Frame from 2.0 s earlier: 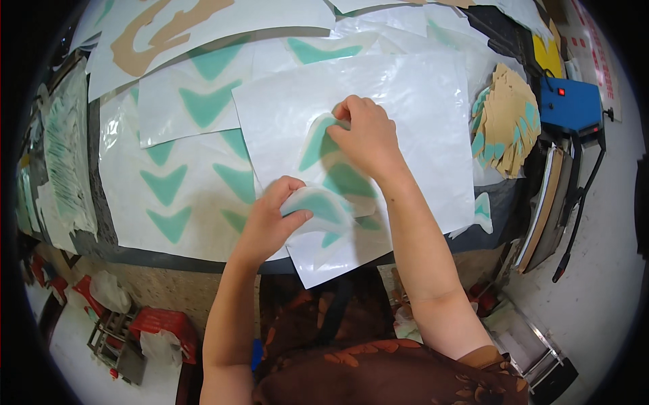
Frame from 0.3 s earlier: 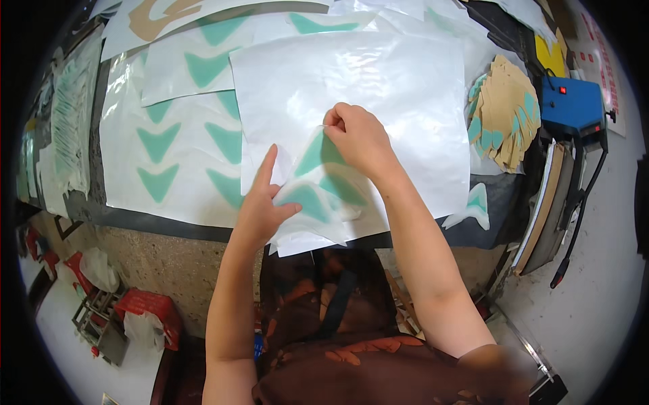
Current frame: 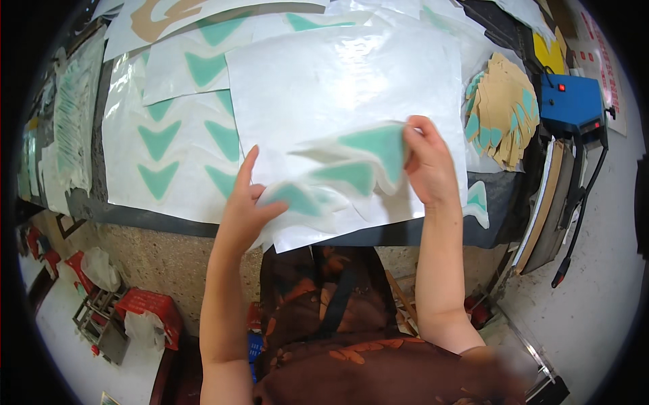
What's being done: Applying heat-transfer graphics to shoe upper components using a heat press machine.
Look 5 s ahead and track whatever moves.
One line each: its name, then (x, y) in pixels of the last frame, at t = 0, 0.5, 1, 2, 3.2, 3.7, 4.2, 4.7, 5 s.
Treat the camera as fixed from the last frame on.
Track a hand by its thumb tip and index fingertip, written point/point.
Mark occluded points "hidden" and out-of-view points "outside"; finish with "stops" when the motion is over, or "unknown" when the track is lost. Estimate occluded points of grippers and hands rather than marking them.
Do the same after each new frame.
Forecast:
stack of green chevron transfers: (294, 202) (359, 221) (348, 215) (337, 262) (322, 192) (315, 238) (175, 219) (67, 167) (68, 152)
joined pair of green chevron transfers: (367, 154) (407, 165) (370, 150) (328, 180) (355, 165) (307, 196) hidden hidden hidden
left hand: (280, 213)/(257, 157) (322, 222)/(339, 210) (337, 218)/(344, 206) (309, 257)/(306, 235) (308, 208)/(324, 195) (299, 214)/(305, 198) (181, 215)/(179, 179) (61, 173)/(64, 162) (71, 145)/(70, 134)
right hand: (405, 130)/(403, 129) (472, 124)/(469, 120) (424, 109)/(425, 106) (382, 212)/(355, 124) (371, 185)/(367, 126) (349, 258)/(330, 191) (260, 211)/(245, 156) (193, 194)/(193, 172) (295, 177)/(301, 170)

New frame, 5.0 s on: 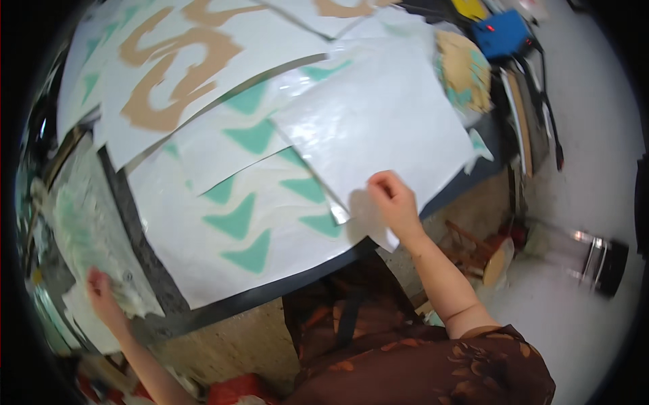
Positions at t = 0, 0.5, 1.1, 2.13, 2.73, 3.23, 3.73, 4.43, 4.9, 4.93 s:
blank glossy white release sheet: (370, 137) (375, 132) (557, 116) (552, 108) (549, 115) stops
heat press upper platen with lever: (532, 111) (532, 111) (532, 111) (532, 111) (546, 122) (545, 95) (553, 100) stops
white sheet with four tan shoe uppers: hidden hidden hidden (560, 143) (560, 143) (560, 143) (560, 143) (537, 132) (555, 141) (558, 142)
left hand: (107, 280)/(99, 269) (367, 235)/(352, 229) (466, 242)/(466, 229) (552, 174)/(557, 161) (565, 156)/(568, 156) unknown
right hand: (371, 192)/(372, 185) (434, 174)/(429, 179) (582, 178)/(572, 172) (560, 138)/(561, 130) (572, 154)/(572, 155) unknown

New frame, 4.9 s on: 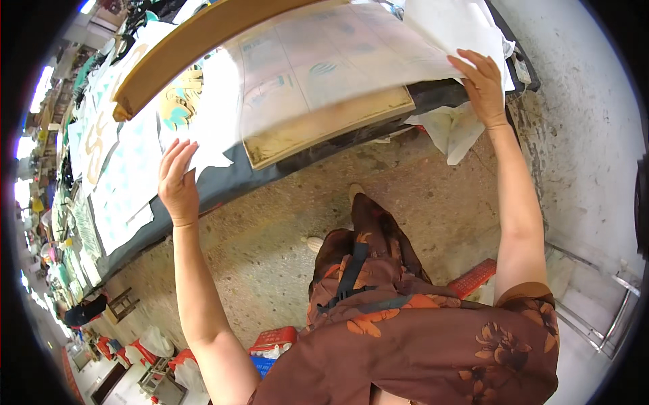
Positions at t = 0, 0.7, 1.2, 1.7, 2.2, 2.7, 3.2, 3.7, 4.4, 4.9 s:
white sheet with four tan shoe uppers: (319, 73) (152, 276) (131, 306) (129, 312) (111, 289) (112, 225) (126, 124) (138, 47) (157, 40) (163, 42)
left hand: (192, 160)/(197, 146) (92, 329)/(89, 324) (117, 390)/(113, 385) (102, 383)/(99, 377) (85, 355)/(85, 352) (67, 274)/(69, 269) (75, 172)/(78, 170) (70, 100)/(68, 101) (111, 228)/(114, 228) (119, 232)/(122, 229)
right hand: (467, 78)/(450, 61) (226, 169)/(216, 158) (115, 199)/(110, 182) (123, 237)/(127, 235) (110, 242)/(114, 238) (109, 171)/(115, 171) (145, 64)/(149, 66) outside outside (91, 58)/(90, 54)

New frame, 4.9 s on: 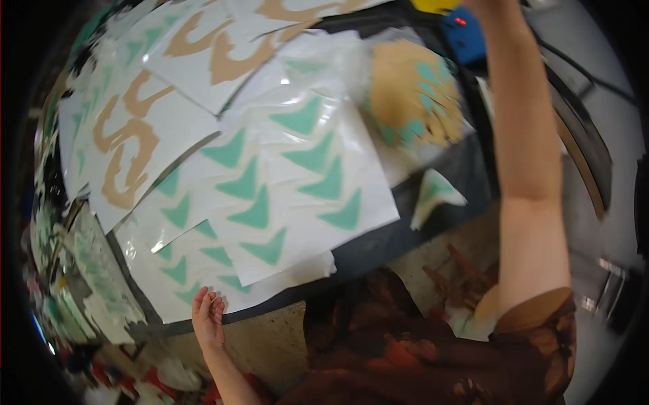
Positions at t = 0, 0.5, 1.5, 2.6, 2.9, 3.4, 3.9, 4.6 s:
tan shoe upper with green patches: hidden (406, 92) (402, 98) (519, 197) (540, 199) (525, 143) (523, 154) (501, 133)
left hand: (207, 294)/(206, 287) (292, 268)/(293, 257) (377, 86)/(363, 78) (525, 192)/(506, 159) (552, 191)/(542, 166) (517, 126)/(511, 117) (526, 137)/(522, 126) (475, 84)/(469, 82)
right hand: outside (470, 189)/(468, 182) (417, 151)/(410, 145) (482, 187)/(457, 185) (528, 205)/(516, 194) (534, 144)/(530, 138) (519, 145)/(516, 138) (513, 134)/(511, 128)

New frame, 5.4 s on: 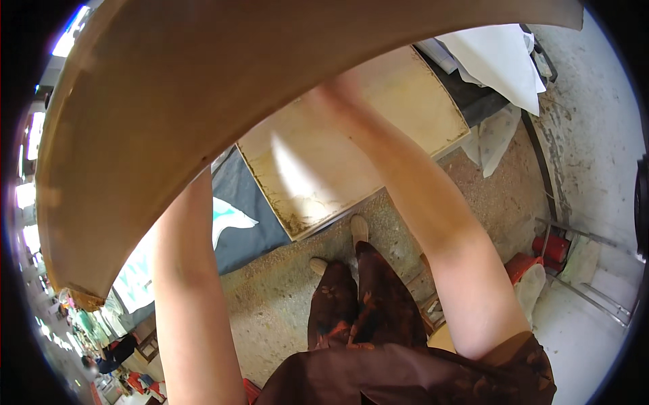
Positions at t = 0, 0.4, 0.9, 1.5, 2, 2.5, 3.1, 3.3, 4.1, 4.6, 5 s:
tan shoe upper with green patches: (297, 104) (291, 102) hidden hidden (284, 83) stops
tan shoe upper with green patches: hidden hidden hidden hidden (176, 144) (180, 151) (157, 152) (151, 180) (251, 163) (357, 98) hidden
left hand: (225, 77)/(213, 81) (214, 88)/(209, 82) (244, 102)/(236, 92) (201, 134)/(191, 125) (169, 169)/(168, 167) (161, 163)/(163, 165) (129, 170)/(140, 153) (129, 211)/(142, 191) (228, 206)/(236, 186) (286, 53)/(282, 50) (300, 34)/(294, 27)
right hand: (304, 66)/(299, 67) (312, 70)/(305, 69) (324, 69)/(316, 66) (284, 100)/(270, 94) (216, 241)/(214, 239) (190, 180)/(192, 177) (145, 155)/(141, 130) (138, 188)/(125, 162) (251, 160)/(259, 159) (348, 44)/(347, 46) (353, 30)/(355, 26)

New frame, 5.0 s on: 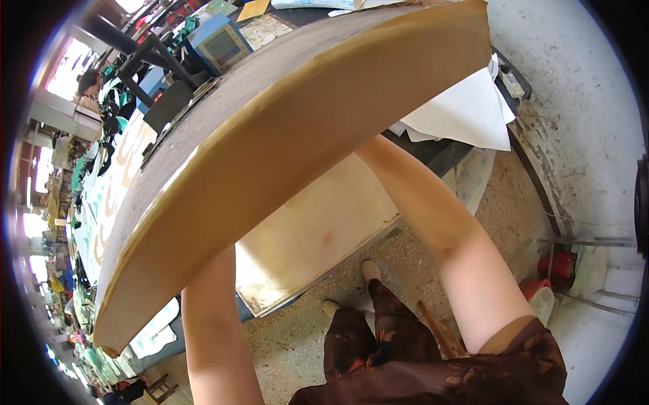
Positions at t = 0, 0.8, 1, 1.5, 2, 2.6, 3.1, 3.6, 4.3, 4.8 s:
tan shoe upper with green patches: hidden hidden hidden hidden hidden hidden hidden (154, 239) (152, 232) (141, 230)
left hand: (247, 131)/(243, 123) (305, 165)/(300, 155) (304, 164)/(296, 155) (288, 167)/(281, 160) (289, 174)/(283, 163) (219, 200)/(226, 191) (245, 210)/(251, 197) (177, 269)/(178, 262) (157, 238)/(162, 239) (142, 227)/(150, 222)
right hand: (293, 118)/(299, 108) (311, 105)/(310, 101) (316, 105)/(315, 101) (314, 111)/(313, 108) (306, 104)/(309, 100) (284, 161)/(274, 164) (252, 189)/(252, 182) (188, 261)/(183, 253) (167, 240)/(170, 229) (167, 233)/(172, 230)

